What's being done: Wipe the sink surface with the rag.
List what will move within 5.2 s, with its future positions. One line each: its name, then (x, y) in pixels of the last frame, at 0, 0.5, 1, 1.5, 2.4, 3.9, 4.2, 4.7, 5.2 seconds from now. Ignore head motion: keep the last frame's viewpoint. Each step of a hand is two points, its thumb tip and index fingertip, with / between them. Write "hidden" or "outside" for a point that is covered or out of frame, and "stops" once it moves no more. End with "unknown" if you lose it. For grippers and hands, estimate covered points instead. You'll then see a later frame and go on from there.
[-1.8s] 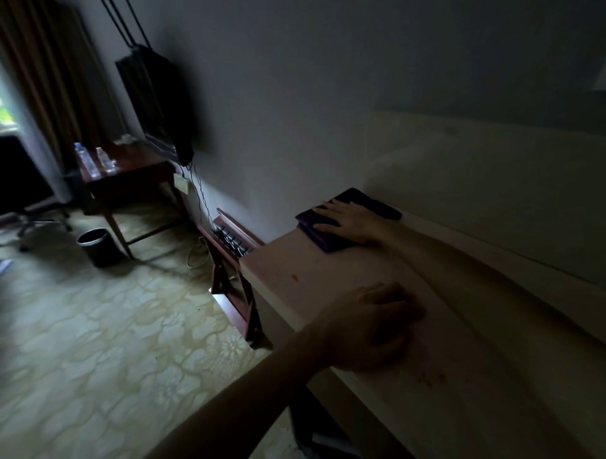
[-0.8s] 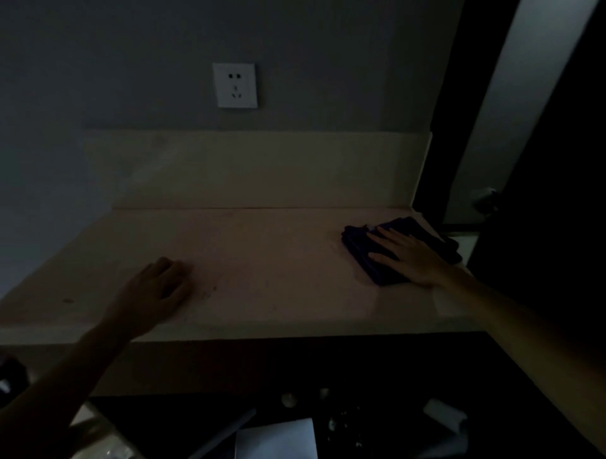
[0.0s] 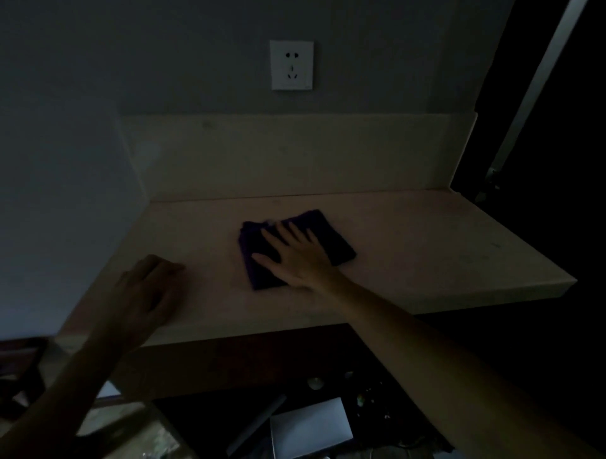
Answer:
dark purple folded rag: (294, 248) (319, 252) (354, 256) (155, 279) (395, 226) (450, 211) (479, 247) (487, 249) (443, 250)
left hand: (180, 283)/(181, 272) (198, 288)/(183, 282) (196, 286)/(180, 281) (49, 257)/(59, 262) (332, 277)/(327, 266) (386, 277)/(368, 266) (390, 278)/(368, 267) (386, 277)/(364, 265) outside
right hand: (256, 253)/(265, 230) (296, 262)/(295, 234) (309, 265)/(317, 237) (61, 298)/(93, 261) (370, 229)/(369, 209) (432, 211)/(426, 198) (466, 250)/(458, 228) (471, 251)/(464, 235) outside

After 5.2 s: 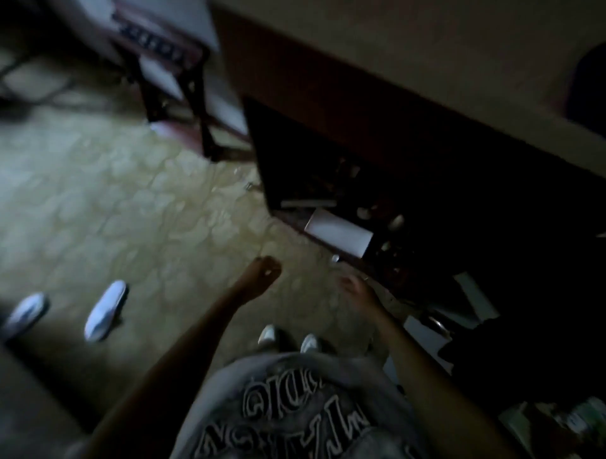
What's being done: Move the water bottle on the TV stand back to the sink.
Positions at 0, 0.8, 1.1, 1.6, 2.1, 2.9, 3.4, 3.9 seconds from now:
left hand: (278, 272)/(274, 278) (158, 375)/(168, 376) (74, 297)/(85, 301) outside/(2, 210) outside outside outside outside
right hand: (338, 289)/(339, 284) (213, 265)/(217, 268) (188, 227)/(192, 231) (100, 146)/(106, 154) (9, 83)/(14, 88) outside outside outside

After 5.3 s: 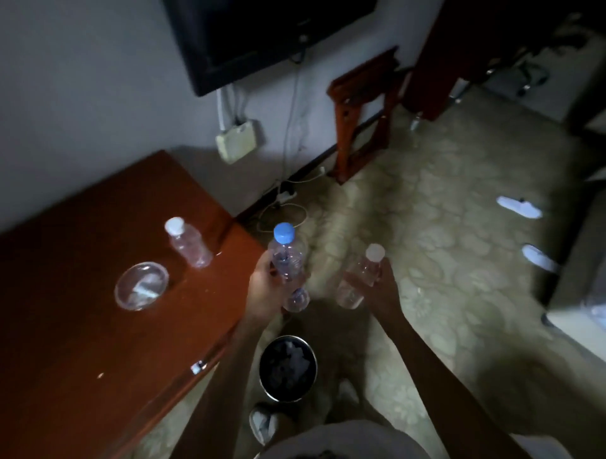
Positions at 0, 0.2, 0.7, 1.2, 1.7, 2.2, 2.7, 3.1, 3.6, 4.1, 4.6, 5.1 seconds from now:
blue-capped water bottle: (289, 268) (358, 250) (511, 183) (508, 120) (524, 68) (546, 21) outside outside outside outside outside outside
white-capped clear bottle: (360, 277) (426, 269) (569, 207) (549, 132) (561, 79) (588, 21) outside outside outside outside outside outside
left hand: (302, 281)/(293, 263) (375, 263)/(360, 245) (529, 193)/(513, 176) (519, 126)/(517, 112) (534, 69)/(529, 61) (553, 20)/(549, 15) outside outside outside outside outside outside
right hand: (342, 274)/(363, 262) (415, 260)/(431, 254) (561, 198)/(575, 199) (540, 125)/(556, 126) (557, 70)/(567, 75) (584, 13)/(591, 17) outside outside outside outside outside outside

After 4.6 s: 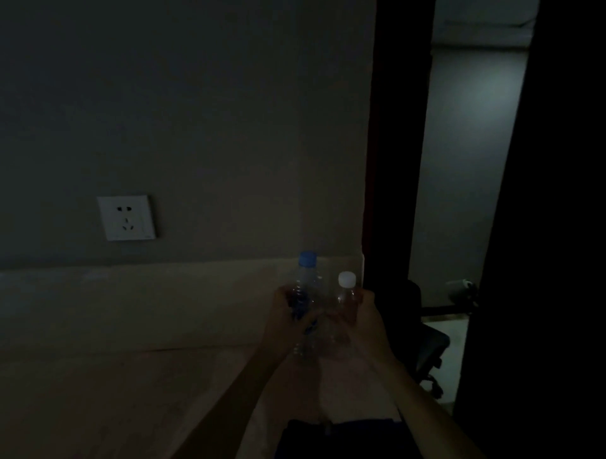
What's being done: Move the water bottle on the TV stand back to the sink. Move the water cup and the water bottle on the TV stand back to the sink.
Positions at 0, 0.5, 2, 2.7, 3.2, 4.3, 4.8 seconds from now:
left hand: (314, 312)/(301, 297) (317, 324)/(296, 302) unknown
right hand: (328, 309)/(347, 293) (331, 307)/(340, 304) outside outside unknown

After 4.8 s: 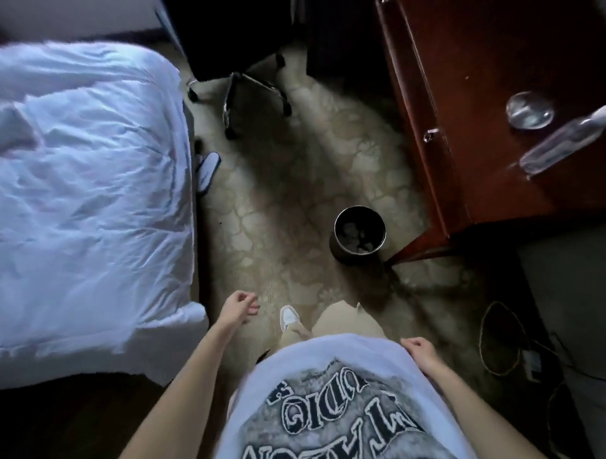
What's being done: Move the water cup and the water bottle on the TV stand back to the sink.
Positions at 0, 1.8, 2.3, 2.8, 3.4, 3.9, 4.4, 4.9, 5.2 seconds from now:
white-capped clear bottle: (562, 144) (505, 174) (409, 281) outside outside hidden hidden hidden hidden
clear glass cup: (529, 111) hidden (460, 241) outside outside outside hidden hidden hidden
right hand: (403, 346)/(403, 355) (514, 154)/(520, 177) (428, 261)/(416, 290) outside outside unknown

